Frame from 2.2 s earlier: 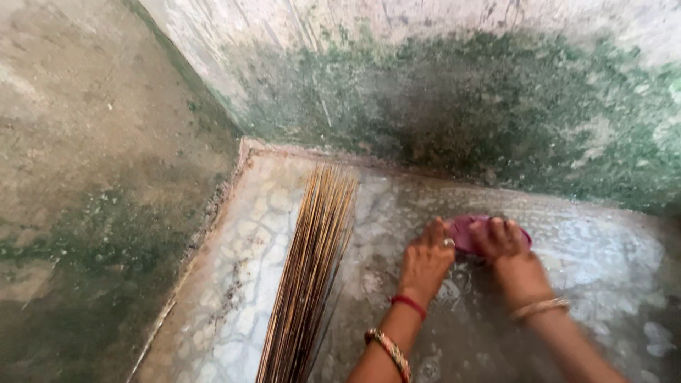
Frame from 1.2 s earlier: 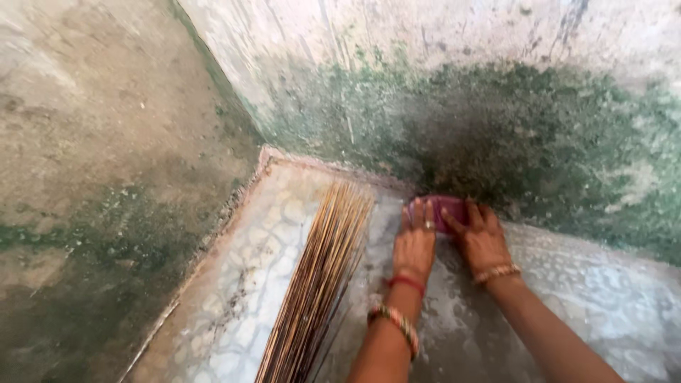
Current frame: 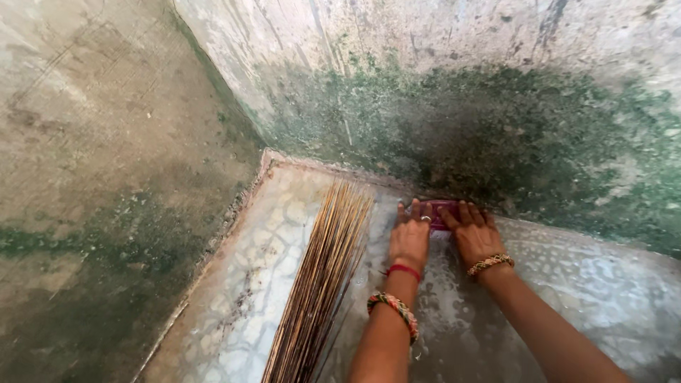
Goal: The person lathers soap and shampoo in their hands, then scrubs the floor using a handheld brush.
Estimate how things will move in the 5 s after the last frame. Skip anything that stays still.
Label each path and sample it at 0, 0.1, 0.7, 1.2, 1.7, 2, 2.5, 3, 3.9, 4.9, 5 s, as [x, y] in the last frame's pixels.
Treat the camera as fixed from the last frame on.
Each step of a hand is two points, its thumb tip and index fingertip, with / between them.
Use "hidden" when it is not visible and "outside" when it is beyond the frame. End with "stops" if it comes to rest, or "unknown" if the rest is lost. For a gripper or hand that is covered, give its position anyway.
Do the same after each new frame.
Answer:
pink scrub brush: [441, 214] [439, 210] [448, 310] [447, 259] [451, 261] [474, 340] [520, 267] hidden hidden hidden hidden
left hand: [415, 232]/[428, 206] [416, 221]/[425, 195] [421, 318]/[429, 290] [419, 277]/[428, 245] [421, 273]/[429, 245] [456, 365]/[454, 325] [502, 277]/[506, 250] [475, 302]/[483, 274] [378, 246]/[385, 223] [400, 321]/[401, 292] [404, 284]/[407, 257]
right hand: [460, 231]/[441, 208] [456, 230]/[444, 204] [454, 341]/[447, 302] [447, 279]/[441, 252] [444, 278]/[443, 254] [463, 366]/[467, 334] [509, 289]/[515, 252] [478, 315]/[487, 275] [388, 247]/[388, 214] [409, 329]/[409, 292] [412, 296]/[413, 259]

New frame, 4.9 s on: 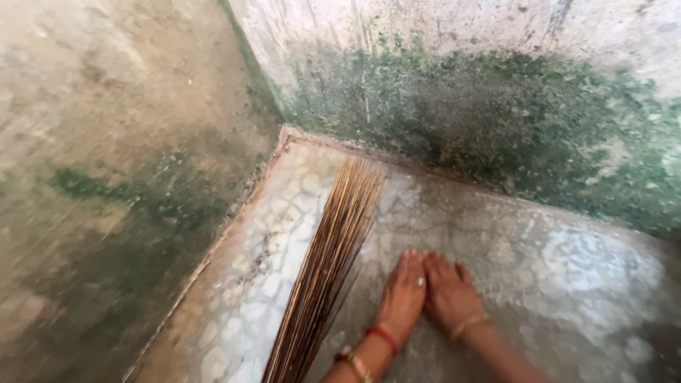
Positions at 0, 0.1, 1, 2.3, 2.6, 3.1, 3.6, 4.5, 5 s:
pink scrub brush: hidden hidden hidden hidden [529, 215] [524, 249] [491, 239] [439, 223] [388, 288]
left hand: [415, 284]/[417, 257] [419, 251]/[423, 226] [439, 315]/[443, 285] [497, 305]/[503, 274] [518, 219]/[523, 194] [508, 252]/[519, 225] [571, 299]/[587, 277] [418, 235]/[426, 208] [371, 308]/[372, 278]
right hand: [423, 291]/[425, 257] [427, 261]/[429, 228] [442, 327]/[447, 290] [509, 315]/[514, 288] [526, 232]/[532, 209] [520, 267]/[528, 241] [571, 309]/[589, 293] [434, 244]/[432, 216] [386, 312]/[378, 278]

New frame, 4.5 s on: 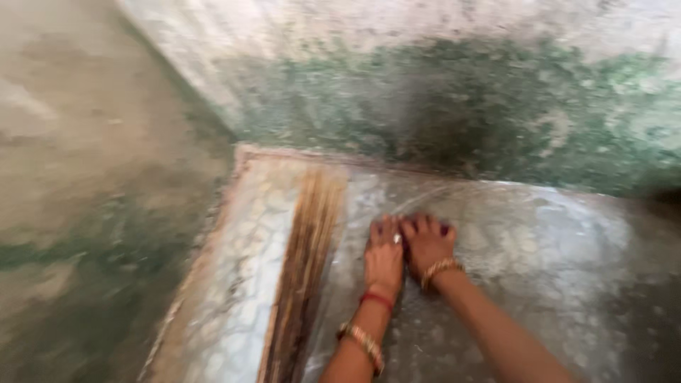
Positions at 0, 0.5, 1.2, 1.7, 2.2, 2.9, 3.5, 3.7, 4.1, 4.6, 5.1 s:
pink scrub brush: [410, 229] [370, 304] [375, 213] [411, 301] [390, 209] [420, 287] [425, 188] [421, 202] [403, 297] [397, 235] [400, 238]
left hand: [391, 244]/[394, 216] [357, 327]/[352, 296] [363, 227]/[359, 203] [407, 318]/[399, 292] [379, 221]/[374, 199] [408, 306]/[407, 278] [412, 196]/[412, 173] [407, 209]/[407, 187] [388, 319]/[390, 290] [387, 245]/[385, 220] [388, 245]/[388, 221]
right hand: [408, 250]/[402, 222] [371, 329]/[357, 296] [378, 226]/[371, 208] [417, 329]/[406, 293] [393, 226]/[384, 205] [423, 316]/[415, 284] [428, 200]/[423, 180] [423, 215]/[421, 194] [406, 325]/[399, 292] [401, 250]/[393, 227] [404, 253]/[396, 227]

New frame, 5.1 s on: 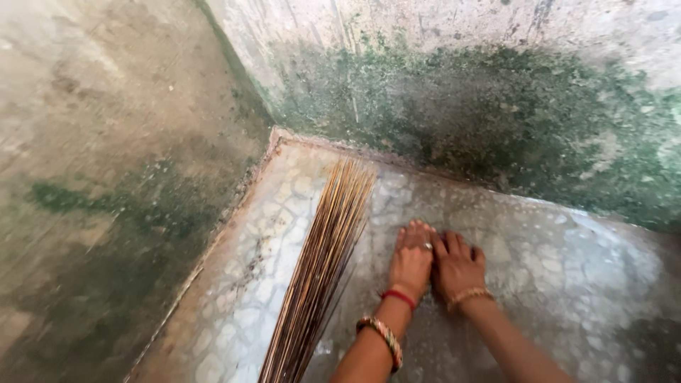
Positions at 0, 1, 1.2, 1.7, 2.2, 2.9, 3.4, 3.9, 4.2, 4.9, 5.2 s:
pink scrub brush: [437, 244] [517, 236] [472, 258] [434, 246] [399, 234] [406, 285] [412, 328] [409, 330] [383, 317] [371, 362] [358, 348]
stick broom: [305, 298] [305, 298] [305, 298] [305, 298] [305, 298] [305, 298] [305, 298] [309, 305] [318, 298] [347, 331] [330, 338]
left hand: [423, 249]/[427, 224] [510, 233]/[514, 212] [457, 264]/[465, 239] [383, 319]/[386, 289] [389, 239]/[390, 213] [388, 325]/[392, 295] [346, 331]/[342, 285] [317, 321]/[305, 282] [319, 297]/[312, 279] [354, 337]/[342, 328] [341, 319]/[335, 316]
right hand: [439, 260]/[435, 232] [513, 243]/[521, 216] [468, 278]/[473, 246] [395, 331]/[391, 286] [399, 245]/[396, 214] [400, 334]/[401, 292] [408, 352]/[422, 304] [406, 353]/[419, 305] [376, 333]/[395, 290] [359, 359]/[356, 344] [346, 354]/[345, 326]

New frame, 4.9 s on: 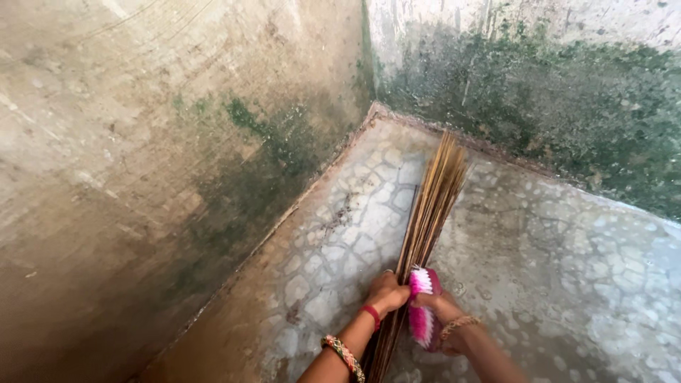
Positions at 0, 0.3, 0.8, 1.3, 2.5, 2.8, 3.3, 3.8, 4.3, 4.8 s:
pink scrub brush: [425, 306] [416, 290] [455, 202] [551, 227] [489, 263] [505, 233] [473, 247] [440, 262] [400, 226] [404, 232]
stick broom: [402, 282] [392, 278] [442, 207] [539, 223] [479, 211] [480, 194] [373, 158] stops
left hand: [408, 287]/[395, 282] [400, 269]/[391, 269] [436, 199]/[442, 198] [523, 222]/[538, 217] [449, 206]/[439, 207] [487, 200]/[473, 189] [450, 244]/[448, 232] [420, 276]/[403, 242] [401, 241]/[375, 219] [400, 242]/[389, 217]
right hand: [415, 300]/[411, 291] [406, 291]/[405, 272] [437, 214]/[445, 168] [536, 234]/[548, 205] [477, 271]/[480, 233] [489, 233]/[514, 212] [450, 264]/[451, 240] [423, 285]/[405, 246] [402, 246]/[383, 223] [407, 252]/[398, 223]

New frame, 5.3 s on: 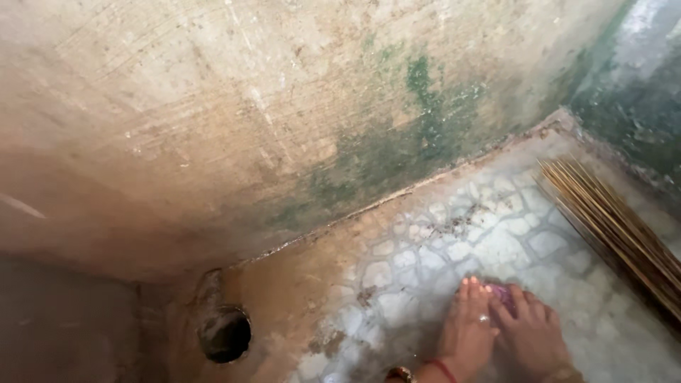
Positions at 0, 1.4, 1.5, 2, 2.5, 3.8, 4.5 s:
pink scrub brush: [498, 298] [413, 251] [438, 226] [459, 209] [454, 265] [492, 224] [445, 245]
left hand: [500, 328]/[484, 287] [414, 275]/[403, 248] [442, 246]/[430, 218] [459, 231]/[452, 203] [465, 294]/[445, 254] [493, 243]/[484, 208] [446, 266]/[437, 231]
right hand: [497, 333]/[491, 289] [414, 275]/[410, 248] [438, 249]/[435, 226] [457, 234]/[456, 209] [462, 297]/[450, 259] [491, 244]/[490, 218] [444, 266]/[442, 233]

